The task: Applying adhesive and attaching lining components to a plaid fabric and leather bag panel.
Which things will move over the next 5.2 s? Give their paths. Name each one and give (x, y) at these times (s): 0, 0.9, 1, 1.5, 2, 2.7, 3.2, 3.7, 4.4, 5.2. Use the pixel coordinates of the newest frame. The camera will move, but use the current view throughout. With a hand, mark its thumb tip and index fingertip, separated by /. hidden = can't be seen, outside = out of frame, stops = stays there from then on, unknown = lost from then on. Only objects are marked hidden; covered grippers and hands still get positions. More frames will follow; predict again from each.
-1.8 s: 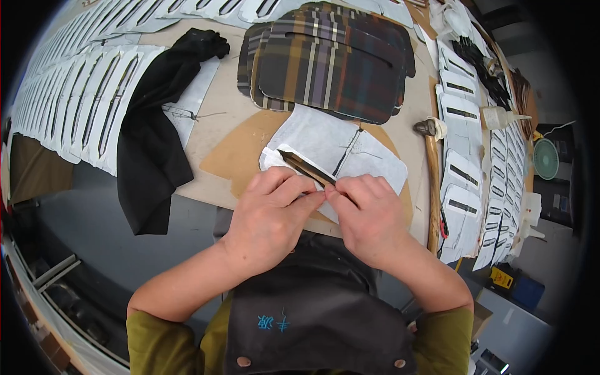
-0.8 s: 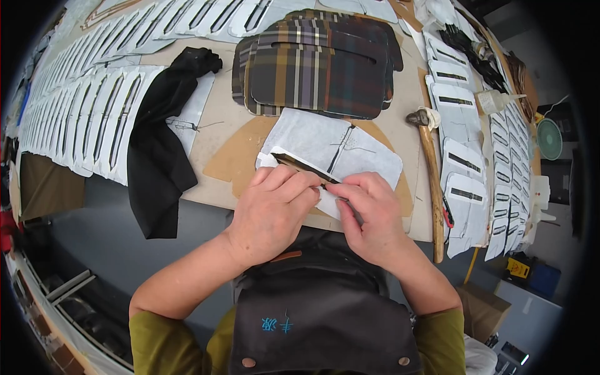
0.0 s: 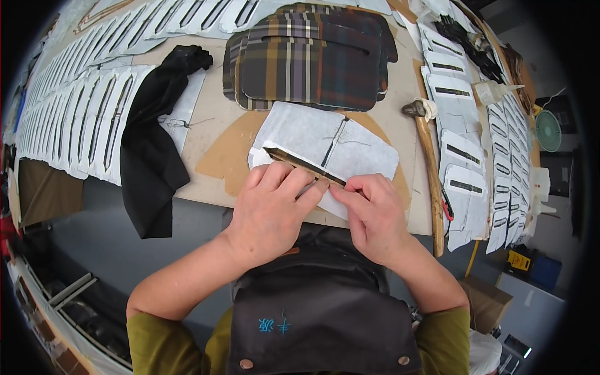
wooden-handled hammer with wrapped head: (431, 164) (431, 164) (431, 164) (431, 164) (431, 164) (431, 164) (431, 164) (431, 164) (430, 158) (448, 184)
left hand: (299, 201)/(323, 184) (301, 197)/(319, 177) (301, 200)/(319, 180) (297, 204)/(325, 188) (293, 205)/(317, 187) (286, 204)/(294, 193) (291, 207)/(296, 195) (279, 204)/(272, 198) (271, 196)/(268, 191) (305, 211)/(303, 206)
right hand: (352, 208)/(335, 191) (354, 211)/(329, 189) (356, 211)/(330, 192) (360, 219)/(343, 200) (376, 218)/(369, 205) (340, 199)/(329, 179) (317, 200)/(299, 181) (320, 201)/(304, 174) (420, 174)/(429, 152) (435, 211)/(417, 215)

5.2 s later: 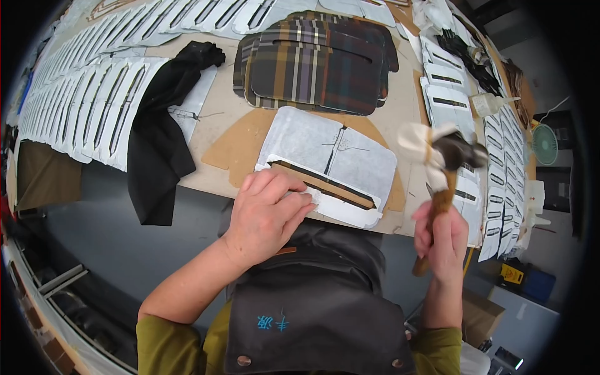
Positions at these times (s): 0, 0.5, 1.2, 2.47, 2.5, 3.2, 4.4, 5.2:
slotted plaid panel with white backing: (327, 167) (329, 166) (316, 179) (327, 196) (327, 196) (331, 180) (328, 72) (328, 72)
wooden-handled hammer with wrapped head: (444, 187) (371, 212) (407, 171) stops
red-handled thread snips: (442, 208) (442, 208) (442, 208) (442, 208) (442, 208) (442, 208) (436, 189) (451, 192)
left hand: (306, 208)/(304, 202) (308, 206)/(303, 203) (269, 211)/(280, 191) (307, 187)/(324, 169) (306, 189)/(324, 171) (280, 147)/(281, 117) (326, 180)/(332, 177) (318, 175)/(321, 173)
right hand: (431, 213)/(414, 217) (372, 230)/(389, 233) (356, 244)/(358, 196) (368, 187)/(383, 194) (368, 187)/(383, 194) (382, 168)/(382, 171) (425, 191)/(440, 176) (443, 190)/(446, 189)

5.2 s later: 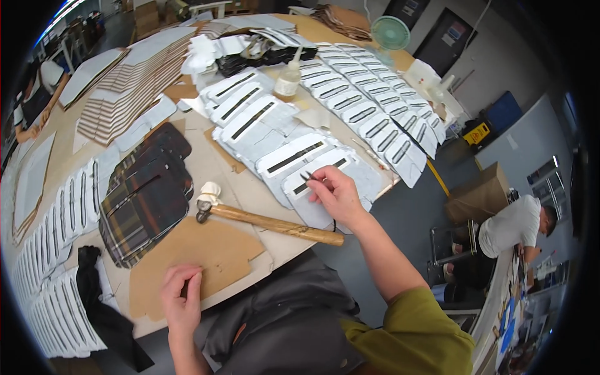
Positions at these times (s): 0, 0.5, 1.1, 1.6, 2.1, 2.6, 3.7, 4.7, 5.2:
red-handled thread snips: (313, 182) (362, 149) (360, 143) (354, 136) (354, 139) (389, 124) (348, 151) (355, 162) (355, 162)
bunch of white-backed slotted panels: (314, 175) (314, 177) (316, 174) (313, 172) (310, 173) (354, 173) (272, 146) (266, 137) (205, 176)
left hand: (197, 276)/(198, 274) (196, 274)/(197, 270) (202, 273)/(202, 270) (203, 273)/(203, 270) (201, 273)/(201, 271) (201, 272)/(201, 269) (203, 274)/(203, 271) (207, 269)/(207, 268) (198, 271)/(196, 254)
right hand: (308, 186)/(311, 182) (341, 162)/(356, 150) (345, 155)/(352, 152) (340, 150)/(347, 145) (335, 153)/(343, 148) (372, 141)/(376, 128) (346, 157)/(348, 142) (271, 178)/(257, 170) (314, 139)/(295, 114)

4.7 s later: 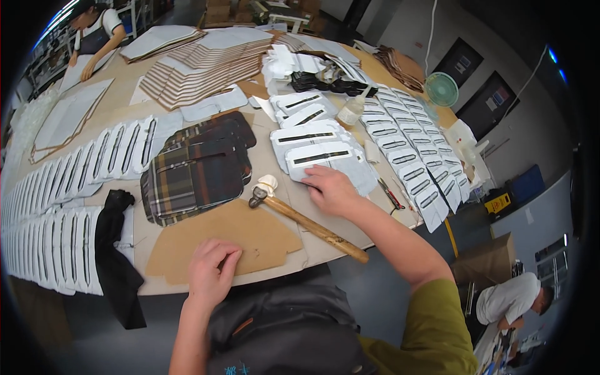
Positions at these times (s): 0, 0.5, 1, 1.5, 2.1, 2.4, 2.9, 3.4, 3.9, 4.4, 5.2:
bunch of white-backed slotted panels: (319, 155) (305, 137) stops
slotted plaid panel with white backing: hidden hidden (221, 225) (230, 224) (228, 226) (212, 240) (213, 248) (234, 250) (236, 260) (237, 258) (226, 258)
slotted plaid panel with white backing: hidden (352, 177) (284, 214) (340, 200) (333, 192) (409, 150) (326, 166) stops
left hand: (236, 254)/(237, 253) (230, 251)/(230, 237) (189, 221)/(201, 216) (196, 232)/(205, 223) (192, 238)/(197, 225) (176, 247)/(180, 236) (180, 247)/(180, 235) (208, 250)/(192, 225) (247, 274)/(246, 261) (248, 272)/(242, 247) (254, 263)/(248, 255)
right hand: (313, 192)/(302, 181) (373, 163)/(362, 140) (309, 203)/(293, 192) (372, 160)/(357, 153) (373, 183)/(362, 166) (448, 151)/(437, 143) (296, 216)/(297, 195) (286, 204)/(282, 187) (232, 238)/(238, 231) (236, 225)/(250, 233) (255, 233)/(248, 224)

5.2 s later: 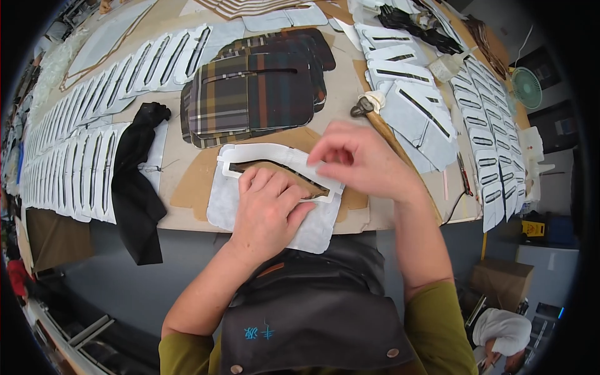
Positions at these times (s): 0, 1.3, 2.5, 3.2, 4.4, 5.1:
left hand: (308, 207)/(303, 197) (307, 207)/(303, 203) (305, 205)/(307, 201) (308, 202)/(314, 197) stops
right hand: (321, 173)/(314, 160) (347, 197)/(339, 199) (341, 200)/(338, 199) (341, 204)/(338, 201) (342, 203)/(340, 196) (353, 205)/(346, 197)

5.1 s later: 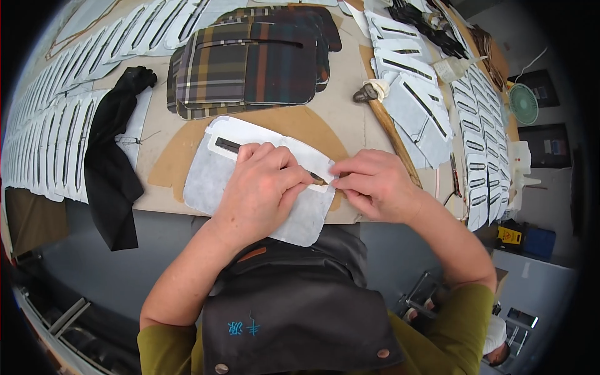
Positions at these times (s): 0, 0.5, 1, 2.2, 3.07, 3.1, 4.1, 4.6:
slotted plaid panel with white backing: (260, 180) (273, 191) (304, 185) (304, 183) (301, 183) (302, 182) (269, 185) (269, 185)
left hand: (297, 187)/(305, 184) (264, 181)/(258, 174) (246, 198)/(244, 166) (228, 156)/(253, 144) (217, 187)/(232, 175) (214, 187)/(228, 173) (236, 185)/(234, 167) (263, 182)/(269, 171)
right hand: (345, 193)/(339, 185) (344, 179)/(339, 159) (280, 194)/(281, 178) (267, 180)/(277, 176) (274, 172)/(277, 172) (274, 172)/(277, 172) (287, 172)/(274, 163) (293, 181)/(283, 175)

